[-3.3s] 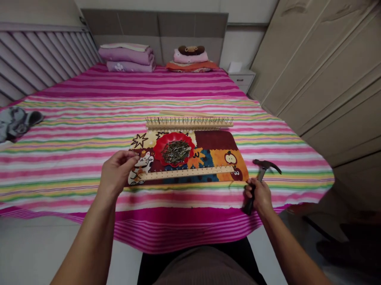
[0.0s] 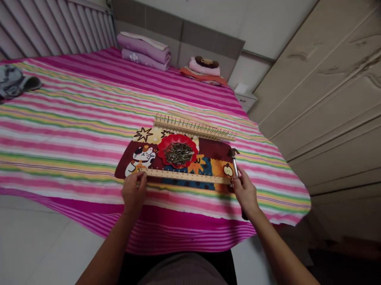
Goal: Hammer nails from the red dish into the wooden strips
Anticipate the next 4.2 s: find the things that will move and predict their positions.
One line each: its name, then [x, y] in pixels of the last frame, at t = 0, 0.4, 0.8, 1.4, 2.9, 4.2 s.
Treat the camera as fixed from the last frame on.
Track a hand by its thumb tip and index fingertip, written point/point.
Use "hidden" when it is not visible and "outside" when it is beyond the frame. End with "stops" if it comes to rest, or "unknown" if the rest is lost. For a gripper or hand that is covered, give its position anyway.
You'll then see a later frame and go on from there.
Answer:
claw hammer with black grip: [238, 177] [242, 183] [241, 184] [241, 183] [242, 183] [189, 196]
small metal nail: hidden hidden hidden [184, 142] [147, 171] [149, 173]
left hand: [145, 174]/[144, 173] [159, 163]/[159, 163] [185, 158]/[184, 160] [186, 146]/[181, 145] [148, 174]/[146, 174] [150, 175]/[151, 175]
right hand: [235, 176]/[236, 166] [239, 183]/[240, 176] [240, 183]/[241, 175] [240, 183]/[241, 175] [240, 183]/[240, 177] [191, 203]/[184, 187]

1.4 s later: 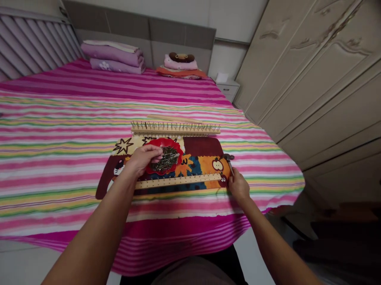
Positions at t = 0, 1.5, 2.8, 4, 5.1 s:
claw hammer with black grip: [233, 175] [233, 175] [172, 206] [225, 172] [234, 174]
small metal nail: [162, 148] [129, 186] [133, 188] [132, 186] hidden
left hand: [163, 151]/[160, 151] [130, 190]/[129, 189] [133, 190]/[135, 189] [133, 191]/[134, 189] [160, 165]/[160, 167]
right hand: [231, 175]/[232, 167] [231, 176]/[231, 169] [174, 213]/[167, 197] [226, 171]/[227, 160] [232, 174]/[232, 167]

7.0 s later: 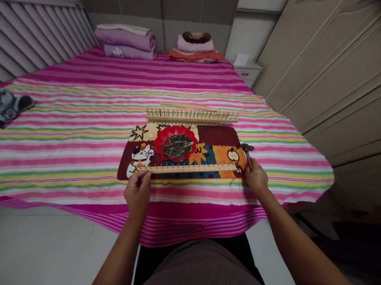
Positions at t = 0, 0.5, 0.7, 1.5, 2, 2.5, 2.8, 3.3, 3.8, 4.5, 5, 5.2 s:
claw hammer with black grip: [251, 165] [250, 165] [250, 165] [173, 188] [172, 189] [247, 162] [254, 166] [252, 165] stops
small metal nail: [148, 171] [151, 170] [152, 169] [156, 171] [155, 173] [155, 170] hidden hidden hidden hidden hidden hidden
left hand: [149, 173]/[147, 172] [153, 171]/[152, 172] [153, 170]/[152, 170] [155, 174]/[157, 173] [156, 174]/[157, 174] [156, 173]/[157, 172] [152, 172]/[152, 172] [169, 157]/[169, 158] [176, 155]/[174, 159] [175, 147]/[173, 148] [166, 140]/[164, 144] [166, 142]/[165, 144]
right hand: [248, 166]/[248, 159] [248, 166]/[248, 159] [248, 166]/[249, 159] [174, 195]/[167, 181] [173, 192]/[166, 182] [245, 160]/[246, 151] [252, 164]/[251, 157] stops

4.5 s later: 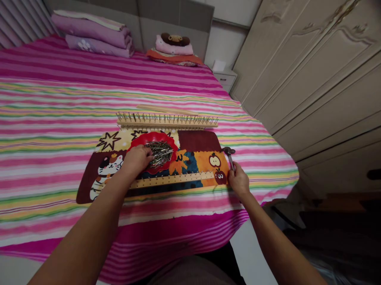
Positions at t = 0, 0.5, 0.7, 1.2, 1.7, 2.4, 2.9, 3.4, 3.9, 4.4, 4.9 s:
small metal nail: hidden hidden hidden hidden hidden hidden [141, 155] [105, 190] [107, 197] [119, 203] [121, 191]
left hand: [153, 157]/[151, 157] [142, 150]/[140, 154] [142, 152]/[141, 154] [150, 158]/[157, 156] [132, 156]/[137, 155] [146, 166]/[146, 168] [139, 157]/[142, 156] [100, 198]/[99, 186] [106, 203]/[103, 197] [120, 206]/[115, 205] [121, 193]/[121, 191]

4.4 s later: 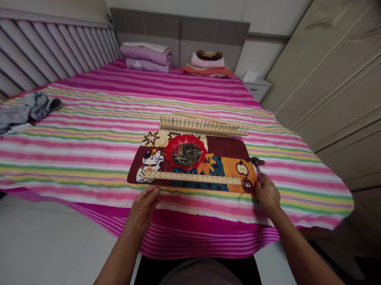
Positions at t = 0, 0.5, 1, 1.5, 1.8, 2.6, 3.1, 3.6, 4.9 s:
claw hammer with black grip: [261, 179] [261, 180] [261, 181] [262, 187] [189, 202] [209, 190] [260, 179] stops
small metal nail: [158, 187] [160, 178] [163, 176] [165, 175] [166, 175] [164, 176] hidden hidden hidden
left hand: [160, 189]/[155, 188] [161, 179]/[160, 178] [163, 178]/[162, 177] [165, 178]/[166, 177] [165, 178]/[167, 178] [164, 179]/[166, 179] [159, 181]/[159, 176] [173, 158]/[174, 159] [140, 163]/[139, 164]
right hand: [258, 180]/[257, 174] [258, 180]/[258, 174] [258, 181]/[258, 174] [257, 187]/[259, 174] [191, 206]/[183, 191] [207, 192]/[202, 175] [258, 176]/[258, 170] stops

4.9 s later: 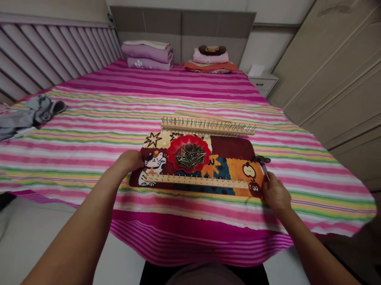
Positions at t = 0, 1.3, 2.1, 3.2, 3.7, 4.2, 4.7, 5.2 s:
claw hammer with black grip: [268, 179] [268, 179] [274, 190] hidden [268, 178] stops
small metal nail: hidden hidden hidden hidden hidden hidden [177, 137] [173, 184]
left hand: [142, 165]/[141, 166] [171, 181]/[170, 180] [173, 182]/[174, 181] [173, 183]/[174, 182] [168, 182]/[168, 178] [180, 147]/[179, 149] [177, 140]/[177, 143] [173, 186]/[169, 184]
right hand: [265, 179]/[266, 173] [266, 180]/[267, 173] [271, 188]/[269, 175] unknown

